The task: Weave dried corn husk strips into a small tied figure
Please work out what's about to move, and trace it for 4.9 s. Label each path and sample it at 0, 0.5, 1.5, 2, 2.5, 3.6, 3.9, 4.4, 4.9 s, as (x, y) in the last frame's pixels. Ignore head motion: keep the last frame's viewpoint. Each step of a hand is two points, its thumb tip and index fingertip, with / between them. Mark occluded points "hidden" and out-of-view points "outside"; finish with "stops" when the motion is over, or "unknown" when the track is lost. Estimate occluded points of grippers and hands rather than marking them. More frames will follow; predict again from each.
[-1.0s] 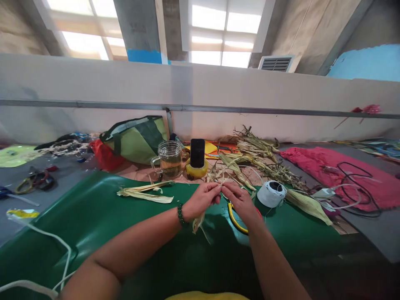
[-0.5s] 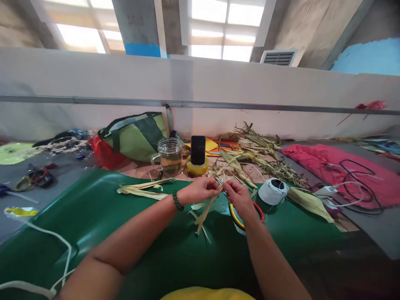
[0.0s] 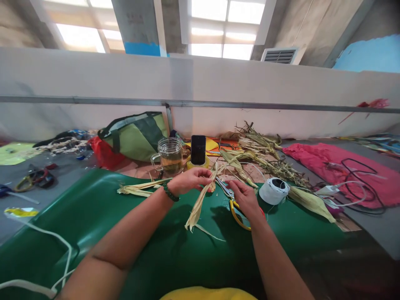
bundle of dried corn husk strips: (199, 203) (211, 214) (219, 221) (222, 217) (220, 207) (221, 221) (221, 222) (222, 222) (222, 225)
thin white thread: (222, 180) (226, 187) (223, 186) (222, 195) (216, 205) (222, 192) (224, 193) stops
left hand: (218, 182)/(213, 183) (225, 195)/(219, 198) (225, 185)/(221, 190) (215, 197)/(220, 197) (215, 194)/(216, 195) (222, 195)/(224, 187) (221, 196)/(227, 185) (221, 198)/(228, 186) (222, 196)/(223, 198)
right hand: (227, 182)/(224, 185) (226, 185)/(227, 190) (219, 188)/(221, 194) (223, 197)/(225, 204) (223, 218)/(218, 220) (225, 194)/(221, 194) (228, 194)/(226, 197) (227, 196)/(224, 199) (230, 198)/(229, 200)

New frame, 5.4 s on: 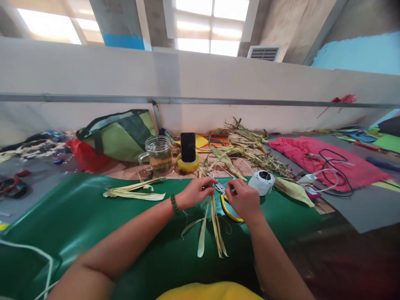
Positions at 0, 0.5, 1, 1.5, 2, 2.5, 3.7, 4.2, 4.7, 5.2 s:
bundle of dried corn husk strips: (214, 220) (210, 220) (208, 220) (207, 218) (208, 220) (207, 209) (222, 223) (205, 225) (206, 219) (197, 220)
thin white thread: (221, 187) (209, 196) (215, 188) (209, 194) (211, 191) (205, 213) (217, 188) (221, 190) (221, 190) (219, 198)
left hand: (212, 190)/(216, 189) (215, 181)/(209, 185) (208, 184)/(206, 189) (206, 182)/(206, 186) (204, 191)/(206, 196) (207, 192)/(207, 197) (212, 192)/(212, 196) (213, 192)/(218, 192) (213, 193)/(217, 193) (219, 194)/(215, 201)
right hand: (229, 185)/(227, 187) (212, 196)/(217, 206) (221, 189)/(221, 198) (210, 198)/(214, 205) (215, 192)/(216, 197) (208, 232)/(205, 229) (214, 191)/(207, 192) (224, 188)/(220, 187) (226, 187)/(225, 189) (232, 183)/(228, 186)

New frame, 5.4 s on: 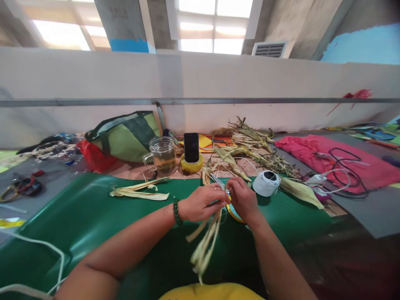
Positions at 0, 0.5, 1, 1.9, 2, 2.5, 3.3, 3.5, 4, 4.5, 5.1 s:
bundle of dried corn husk strips: (209, 238) (205, 223) (206, 218) (206, 226) (214, 228) (208, 230) (191, 228) (202, 224) (209, 223) (213, 226) (214, 228)
thin white thread: (225, 200) (221, 189) (221, 190) (246, 186) (240, 184) (217, 188) (218, 189) stops
left hand: (226, 203)/(222, 210) (212, 177)/(213, 191) (216, 189)/(216, 192) (216, 188)/(214, 191) (217, 181)/(213, 186) (216, 183)/(214, 188) (218, 192)/(216, 185) (218, 194)/(217, 191) (218, 193)/(226, 188) (216, 192)/(224, 186) (217, 193)/(223, 191)
right hand: (231, 184)/(227, 188) (227, 189)/(228, 193) (226, 191)/(222, 190) (273, 182)/(271, 189) (263, 185)/(265, 192) (217, 193)/(213, 190) (220, 193)/(221, 199) stops

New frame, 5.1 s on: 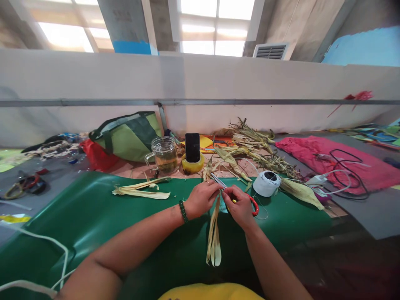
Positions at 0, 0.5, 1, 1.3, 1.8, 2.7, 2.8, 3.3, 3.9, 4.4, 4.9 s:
bundle of dried corn husk strips: (214, 227) (216, 227) (217, 226) (218, 229) (219, 231) (220, 235) (220, 235) (219, 232) (223, 231) (211, 226) (209, 233)
thin white thread: (221, 190) (223, 191) (220, 186) (222, 192) (222, 196) (221, 198) (221, 198) (220, 197) (225, 194) (220, 192) (218, 195)
left hand: (218, 192)/(224, 190) (225, 191)/(219, 198) (215, 182)/(217, 182) (220, 198)/(218, 192) (223, 200)/(218, 200) (224, 205)/(214, 198) (222, 202)/(215, 199) (214, 197)/(214, 201) (218, 208)/(213, 213) (212, 199)/(208, 202) (219, 198)/(217, 201)
right hand: (223, 192)/(223, 197) (223, 191)/(223, 197) (224, 191)/(225, 197) (224, 191)/(225, 197) (222, 194)/(223, 200) (222, 195)/(223, 200) (222, 194)/(223, 200) (224, 196)/(225, 201) (228, 193)/(229, 198) (226, 194)/(227, 200) (217, 202)/(216, 196)

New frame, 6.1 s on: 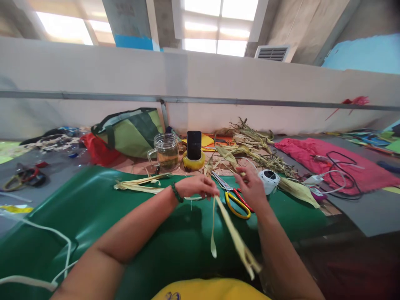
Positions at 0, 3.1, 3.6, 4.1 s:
bundle of dried corn husk strips: (229, 227) (230, 159) (235, 165) (228, 163)
scissors with red and yellow handles: (233, 198) hidden hidden (249, 226)
thin white thread: (225, 178) (209, 195) (213, 194) (208, 195)
left hand: (219, 193)/(215, 194) (212, 173)/(205, 174) (217, 181)/(210, 180) (213, 169)/(208, 171)

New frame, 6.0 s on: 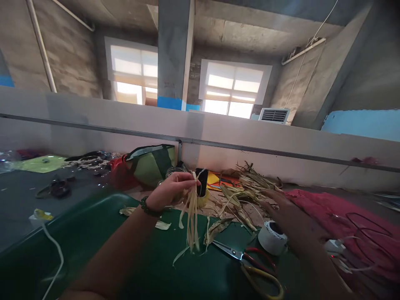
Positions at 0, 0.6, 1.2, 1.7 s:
bundle of dried corn husk strips: (193, 204) (187, 186) (195, 196) (178, 180)
thin white thread: (201, 172) (206, 177) (211, 185) hidden
left hand: (201, 182)/(200, 186) (187, 170)/(188, 173) (190, 171)/(191, 177) (169, 158)/(173, 162)
right hand: (261, 198)/(260, 192) (230, 188)/(232, 200) (245, 199)/(245, 204) (219, 247)/(210, 242)

